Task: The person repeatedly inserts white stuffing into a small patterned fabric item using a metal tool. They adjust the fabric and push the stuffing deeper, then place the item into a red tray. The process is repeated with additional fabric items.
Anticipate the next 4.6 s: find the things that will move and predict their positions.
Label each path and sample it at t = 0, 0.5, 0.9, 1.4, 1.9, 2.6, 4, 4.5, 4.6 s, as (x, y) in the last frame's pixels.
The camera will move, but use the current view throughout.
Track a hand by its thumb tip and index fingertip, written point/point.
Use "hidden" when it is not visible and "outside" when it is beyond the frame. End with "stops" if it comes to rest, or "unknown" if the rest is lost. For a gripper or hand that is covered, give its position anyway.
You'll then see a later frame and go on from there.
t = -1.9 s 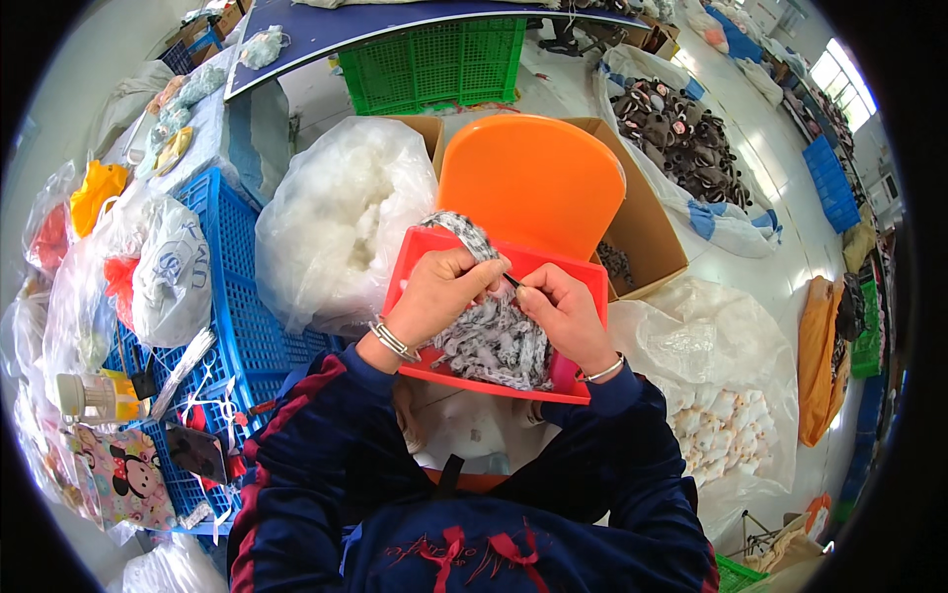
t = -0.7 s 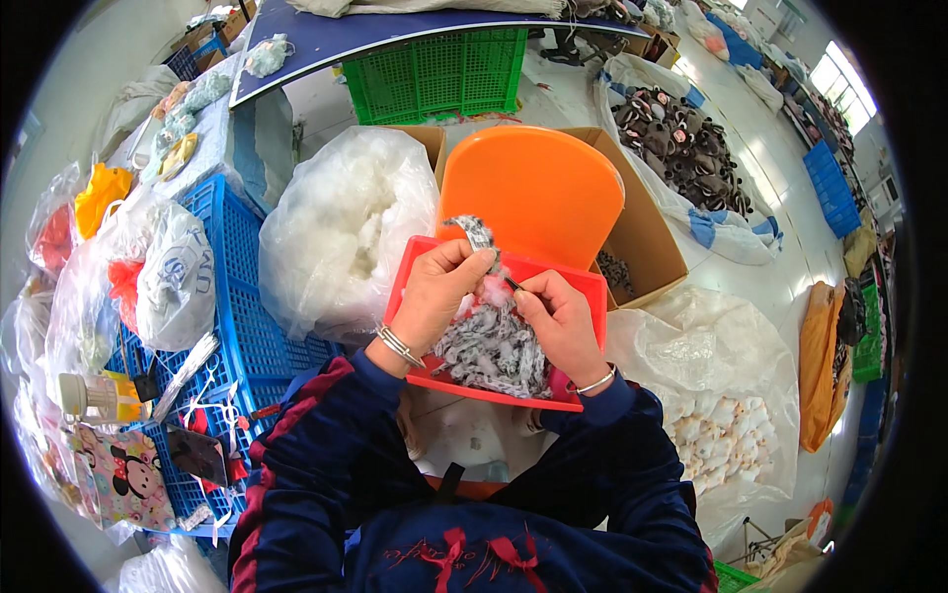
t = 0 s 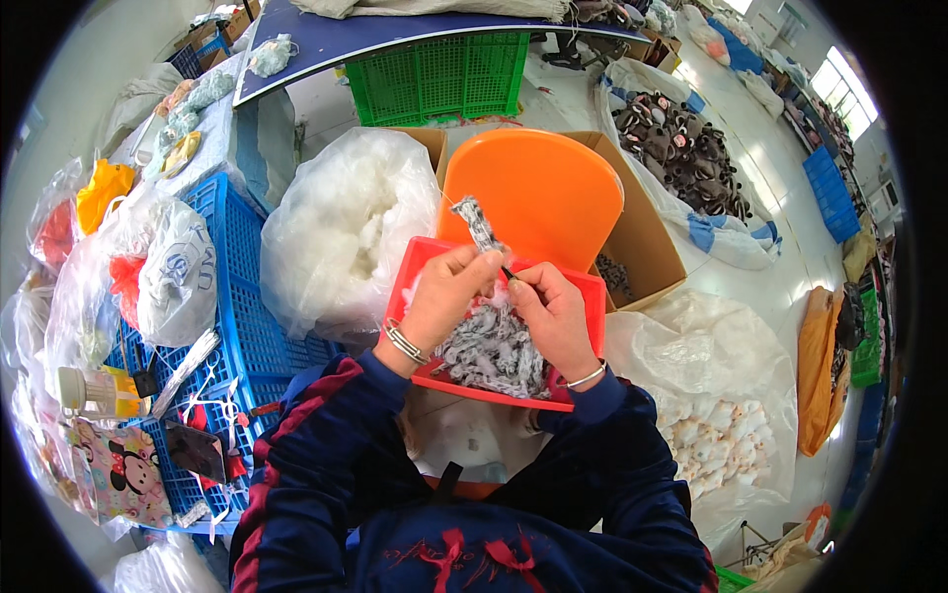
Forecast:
metal tweezers: (510, 274) (515, 275) (530, 270) (533, 276) (537, 284) (540, 283) (529, 283) stops
grey patterned fabric tube: (480, 228) (472, 230) (404, 192) (404, 197) (468, 229) (484, 240) (481, 238) (502, 257) (505, 262)
left hand: (493, 253)/(499, 273) (500, 263)/(507, 278) (439, 206)/(448, 216) (440, 212)/(449, 224) (489, 246)/(487, 277) (512, 258)/(507, 287) (493, 250)/(485, 277) (497, 254)/(498, 271) (510, 266)/(506, 284)
right hand: (514, 288)/(514, 291) (513, 287)/(511, 288) (543, 283)/(550, 284) (519, 301)/(526, 298) (549, 297)/(553, 298) (541, 298)/(542, 298) (530, 290)/(535, 294) stops

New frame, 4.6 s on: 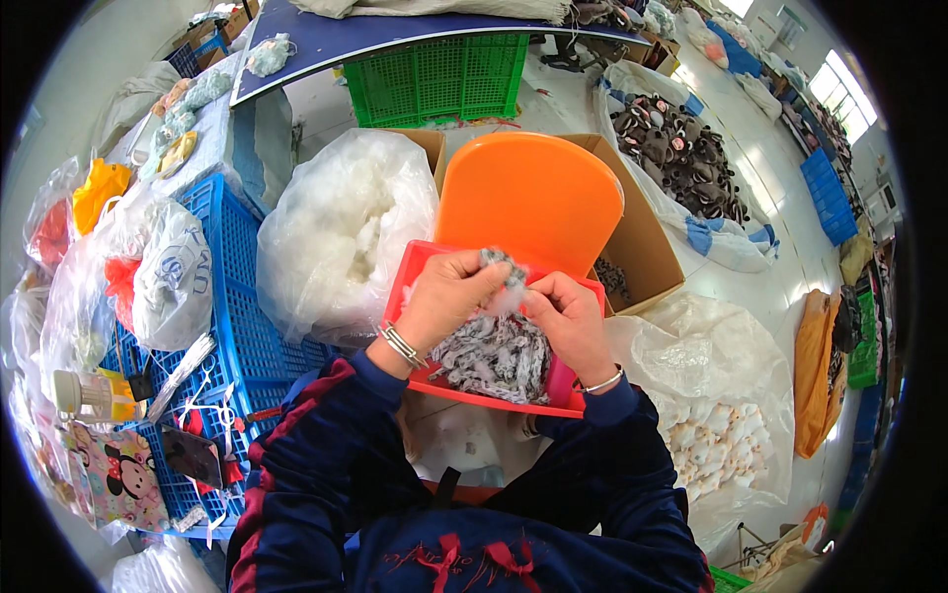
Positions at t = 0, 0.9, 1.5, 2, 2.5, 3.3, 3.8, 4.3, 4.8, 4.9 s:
metal tweezers: (526, 289) (564, 261) (623, 230) (616, 234) (607, 229) (573, 242) (570, 270) (548, 250) (528, 276) (529, 275)
grey patterned fabric tube: (504, 267) (526, 311) (561, 285) (545, 285) (548, 280) (545, 278) (506, 285) (498, 278) (486, 269) (487, 269)
left hand: (509, 271)/(505, 290) (531, 289)/(538, 318) (525, 293)/(539, 315) (522, 307)/(526, 334) (531, 311)/(536, 310) (515, 307)/(537, 285) (499, 296)/(496, 287) (494, 286)/(500, 294) (484, 274)/(492, 276) (488, 277)/(496, 272)
right hand: (525, 298)/(529, 301) (538, 286)/(532, 288) (586, 247)/(583, 252) (580, 250)/(577, 255) (575, 247)/(570, 250) (547, 262)/(539, 277) (532, 300)/(538, 270) (552, 277)/(550, 274) (546, 297)/(548, 291) (549, 296)/(551, 290)

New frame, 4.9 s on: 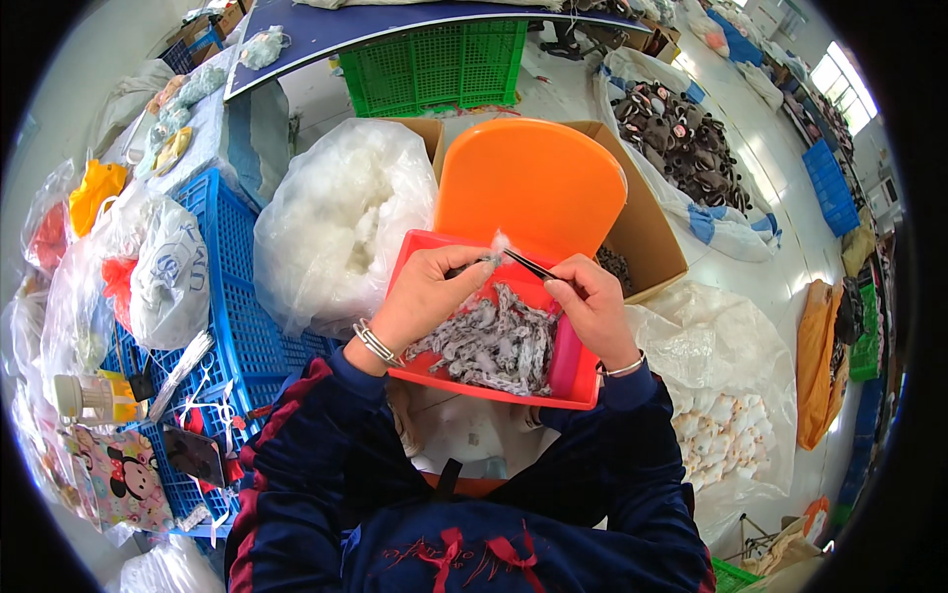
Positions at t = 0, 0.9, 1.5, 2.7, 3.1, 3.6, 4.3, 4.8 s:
metal tweezers: (530, 265) (518, 305) (539, 284) (536, 298) (538, 292) (522, 304) (537, 282) (568, 259)
grey patterned fabric tube: (487, 259) (485, 302) (491, 276) (487, 291) (492, 287) (484, 298) (507, 293) (501, 296)
left hand: (488, 268)/(496, 262) (496, 311)/(501, 298) (479, 274)/(485, 280) (494, 296)/(497, 295) (490, 288)/(496, 295) (498, 300)/(505, 303) (495, 291)/(503, 284) (492, 301)/(494, 302)
right hand: (551, 286)/(553, 280) (536, 315)/(541, 307) (560, 303)/(563, 292) (556, 312)/(558, 302) (558, 305)/(559, 296) (540, 316)/(543, 306) (522, 311)/(521, 281) (539, 303)/(530, 290)

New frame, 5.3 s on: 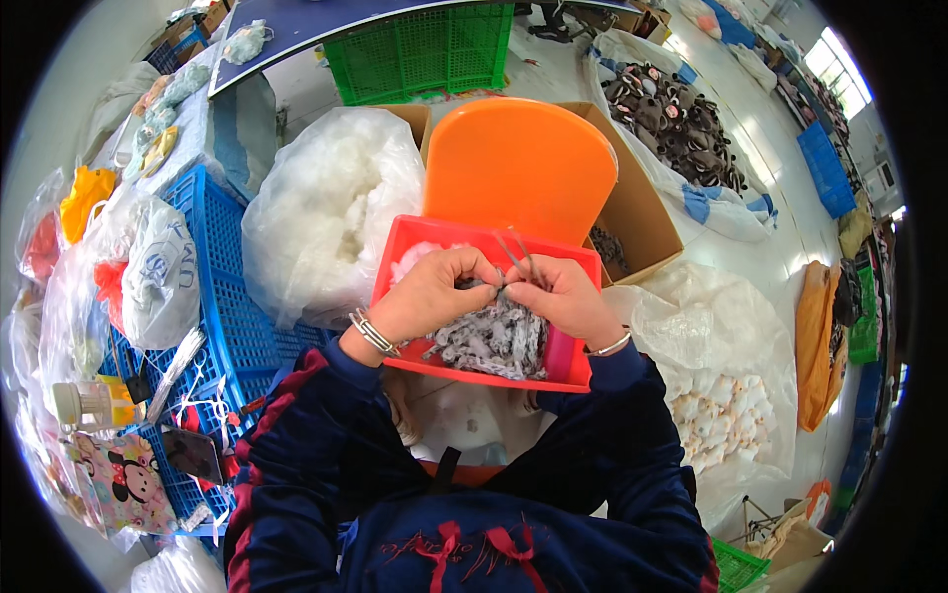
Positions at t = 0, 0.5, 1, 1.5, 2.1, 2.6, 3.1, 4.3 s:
metal tweezers: (518, 256) (565, 232) (523, 251) (498, 263) (540, 226) (568, 207) (509, 263) (514, 265)
grey patterned fabric tube: (499, 285) (522, 276) hidden hidden hidden hidden hidden hidden
grey patterned fabric tube: hidden hidden hidden hidden (518, 257) (531, 272) (452, 199) (455, 200)
left hand: (492, 294)/(493, 289) (488, 285)/(493, 283) (460, 242)/(460, 251) (462, 248)/(461, 253) (514, 294)/(511, 294) (519, 327)/(513, 330) (474, 237)/(472, 247) (475, 249)/(465, 266)
right hand: (509, 295)/(511, 288) (553, 268)/(556, 264) (677, 203)/(674, 212) (492, 283)/(510, 284) (519, 266)/(520, 262) (542, 243)/(543, 246) (532, 279)/(531, 275) (538, 279)/(544, 279)

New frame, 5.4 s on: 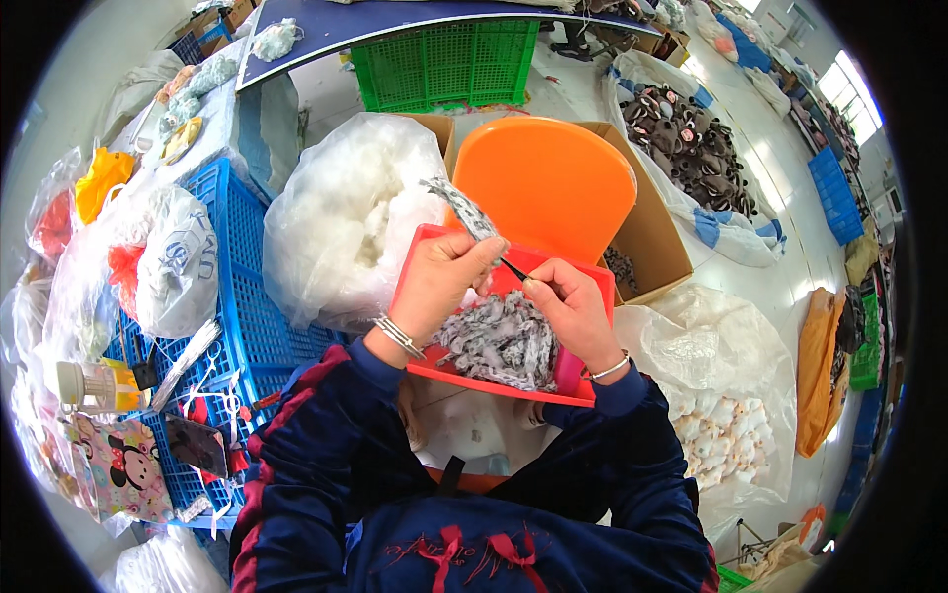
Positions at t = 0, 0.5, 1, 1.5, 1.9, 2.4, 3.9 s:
metal tweezers: (515, 270) (507, 256) (556, 223) (550, 271) (547, 253) (544, 265) (540, 271)
grey patterned fabric tube: (467, 212) (453, 205) (490, 248) (466, 200) (472, 214) (486, 226) (468, 226)
clump of white stuffing: (460, 282) (460, 282) (509, 282) (519, 272) (520, 310) stops
left hand: (496, 244)/(490, 273) (487, 234)/(478, 255) (499, 277)/(496, 289) (481, 236)/(492, 244) (485, 263)/(488, 263) (490, 279)/(496, 279) (498, 238)/(488, 271)
right hand: (529, 286)/(531, 290) (525, 272)/(523, 275) (570, 245)/(563, 248) (526, 288)/(518, 273) (565, 273)/(559, 267) (562, 276)/(566, 278) (550, 284)/(551, 285)

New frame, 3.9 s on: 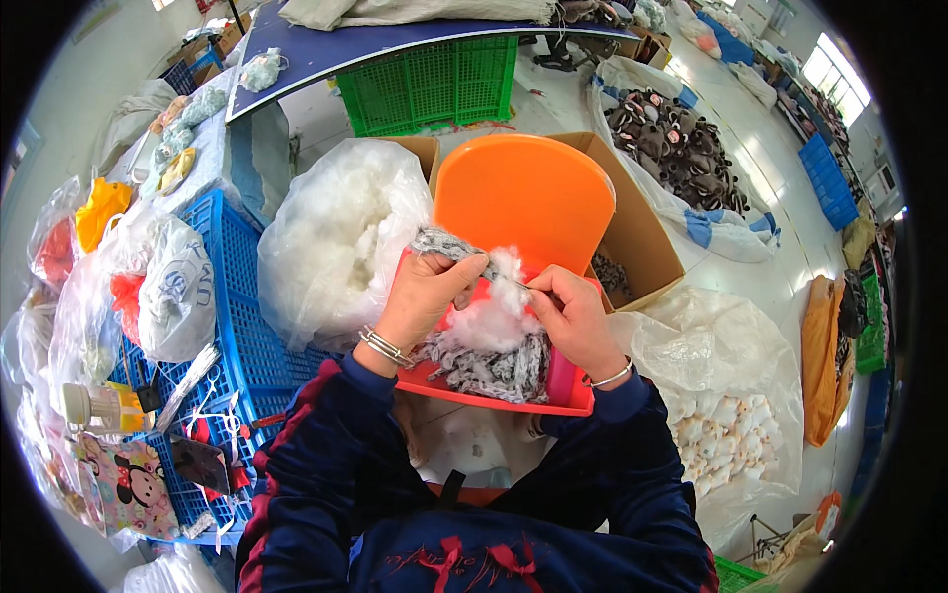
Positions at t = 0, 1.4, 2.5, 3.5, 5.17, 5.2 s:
metal tweezers: (521, 285) hidden (517, 292) (614, 249) (500, 365) (505, 361)
grey patterned fabric tube: (447, 246) (489, 272) (480, 265) (544, 295) hidden hidden
clump of white stuffing: (492, 319) (492, 319) (492, 319) (492, 319) (481, 338) (483, 336)
left hand: (476, 256)/(469, 289) (503, 282)/(500, 300) (481, 263)/(491, 273) (497, 312)/(496, 324) (477, 287)/(475, 292) (477, 287)/(474, 292)
right hand: (532, 297)/(533, 298) (515, 304)/(517, 305) (519, 307)/(524, 310) (585, 267)/(582, 270) (514, 365)/(512, 359) (516, 367)/(513, 362)

